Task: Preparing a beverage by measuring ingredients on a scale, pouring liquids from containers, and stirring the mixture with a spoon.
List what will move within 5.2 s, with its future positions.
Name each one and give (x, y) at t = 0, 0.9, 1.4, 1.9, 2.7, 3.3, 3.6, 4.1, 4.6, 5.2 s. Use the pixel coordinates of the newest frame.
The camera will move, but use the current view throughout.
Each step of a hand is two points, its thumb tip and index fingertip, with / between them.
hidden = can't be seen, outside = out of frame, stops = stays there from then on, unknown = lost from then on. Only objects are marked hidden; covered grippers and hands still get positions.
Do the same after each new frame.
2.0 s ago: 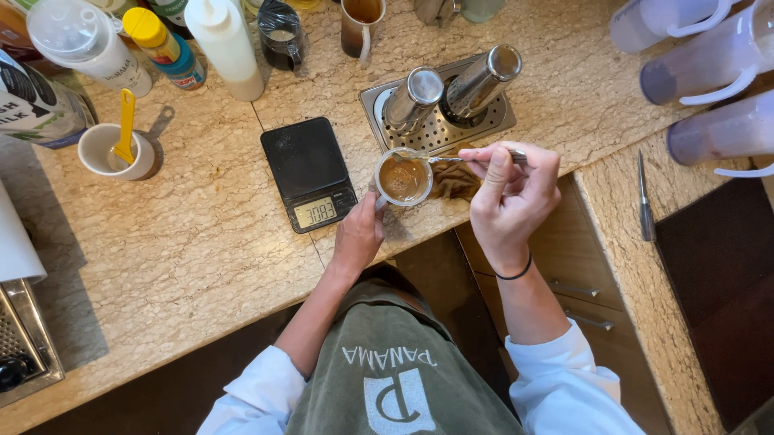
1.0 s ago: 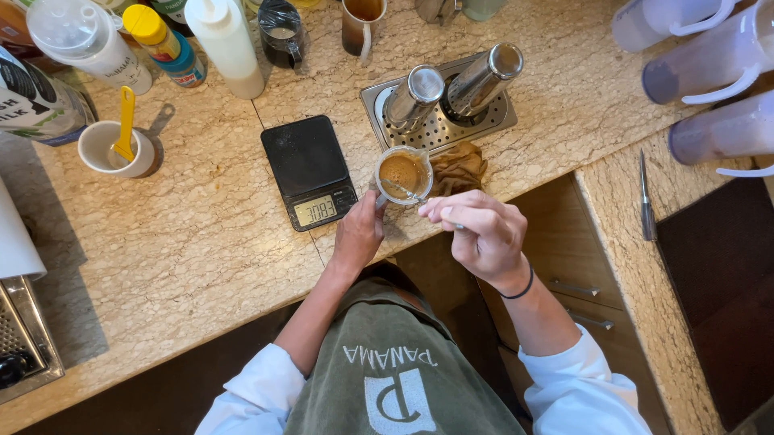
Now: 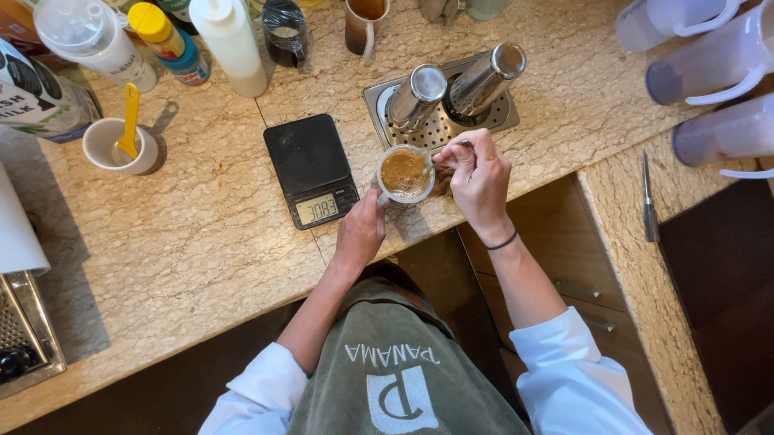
clear plastic measuring cup: (405, 175) (406, 177) (406, 177) (406, 178) (405, 176) (409, 177) (413, 180) (414, 180) (399, 206) (293, 299)
long metal bar spoon: (438, 163) (432, 171) (442, 159) (436, 156) (444, 162) (446, 155) (443, 161) (465, 154) (426, 164) (287, 250)
brown cloth: (445, 179) (445, 179) (445, 179) (445, 179) (445, 179) (445, 179) (445, 179) (445, 179) (462, 174) (342, 158)
left hand: (387, 204)/(384, 198) (387, 205)/(383, 197) (388, 205)/(383, 198) (388, 204)/(384, 200) (388, 205)/(384, 200) (396, 209)/(389, 204) (409, 212)/(400, 211) (408, 214)/(401, 209) (394, 238)/(387, 234) (302, 342)/(297, 334)
right hand: (453, 147)/(445, 155) (449, 144)/(443, 156) (457, 140)/(449, 149) (457, 137)/(449, 145) (444, 152)/(448, 155) (466, 141)/(454, 151) (459, 145)/(448, 153) (484, 160)/(464, 139) (435, 184)/(436, 178) (289, 177)/(283, 137)

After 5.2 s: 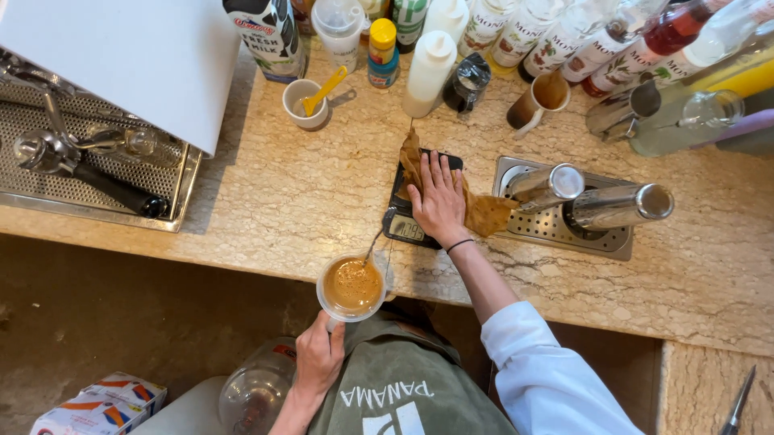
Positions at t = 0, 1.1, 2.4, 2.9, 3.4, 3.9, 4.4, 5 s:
clear plastic measuring cup: (353, 286) (265, 294) (287, 286) (333, 255) (343, 227) (351, 220) stops
long metal bar spoon: (373, 245) (275, 244) (303, 241) (358, 213) (331, 233) (332, 210) (333, 215) (333, 217)
brown cloth: (457, 199) (323, 177) (414, 282) (528, 261) (524, 274) stops
left hand: (341, 325)/(339, 317) (260, 331)/(261, 326) (281, 321)/(282, 313) (322, 288)/(320, 288) (334, 258)/(331, 256) (342, 256)/(338, 242) stops
right hand: (407, 190)/(422, 158) (300, 190)/(324, 156) (415, 302)/(421, 264) (514, 262)/(518, 240) (330, 223)/(328, 218) (341, 200)/(346, 204) (334, 199)/(339, 204) (339, 197)/(347, 203)

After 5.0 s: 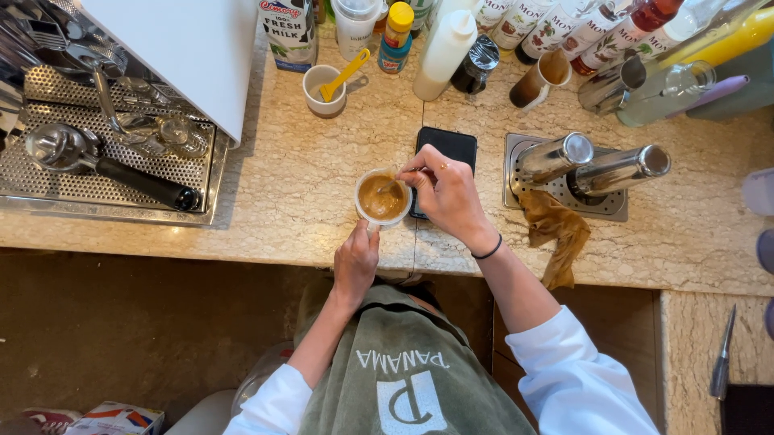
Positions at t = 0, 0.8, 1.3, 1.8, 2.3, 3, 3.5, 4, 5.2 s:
long metal bar spoon: (397, 182) (406, 179) (403, 176) (403, 170) (408, 172) (413, 166) (433, 173) (463, 212) (457, 215)
right hand: (403, 162)/(410, 168) (404, 161)/(413, 167) (408, 157)/(417, 161) (409, 152)/(418, 158) (404, 153)/(414, 158) (419, 150)/(428, 156) (444, 169)/(449, 176) (533, 235)/(531, 238) (529, 231)/(526, 236)

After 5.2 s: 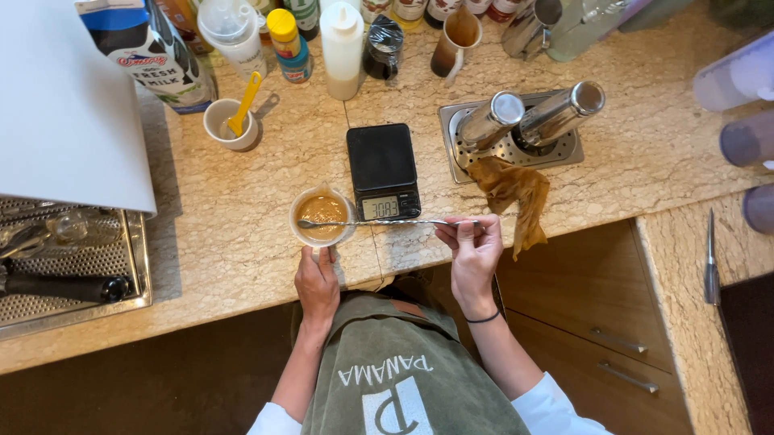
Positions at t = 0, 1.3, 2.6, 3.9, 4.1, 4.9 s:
clear plastic measuring cup: (322, 216) (612, 2) (472, 31) outside outside outside
long metal bar spoon: (393, 222) (680, 127) outside (471, 25) (486, 8) outside
left hand: (324, 246)/(328, 258) (494, 93)/(486, 106) (438, 90)/(439, 102) (446, 55)/(436, 58) (449, 59)/(437, 57) (430, 79)/(428, 70)
right hand: (469, 219)/(468, 223) (755, 169)/(755, 166) outside (480, 37)/outside (492, 24)/outside outside

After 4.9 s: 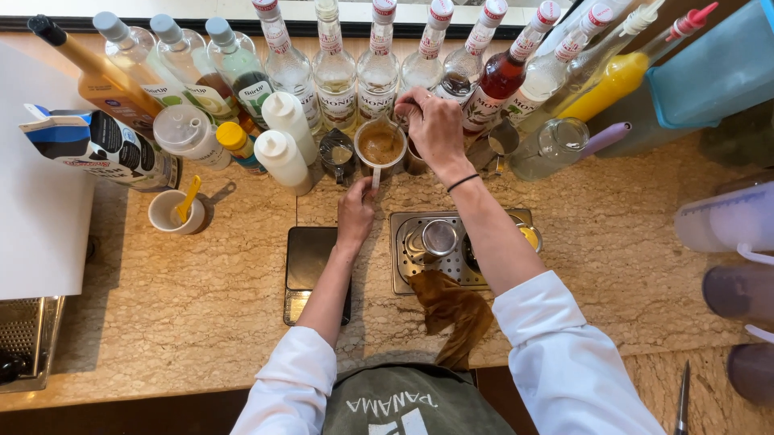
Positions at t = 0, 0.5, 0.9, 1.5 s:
clear plastic measuring cup: (380, 144) (380, 147) (379, 144) (393, 159)
long metal bar spoon: (398, 126) (388, 127) (386, 125) (443, 188)
left hand: (377, 191)/(377, 182) (376, 195)/(371, 184) (379, 192)/(374, 181) (362, 267)/(368, 256)
right hand: (391, 110)/(393, 115) (386, 107)/(386, 108) (385, 112)/(387, 114) (479, 204)/(478, 202)

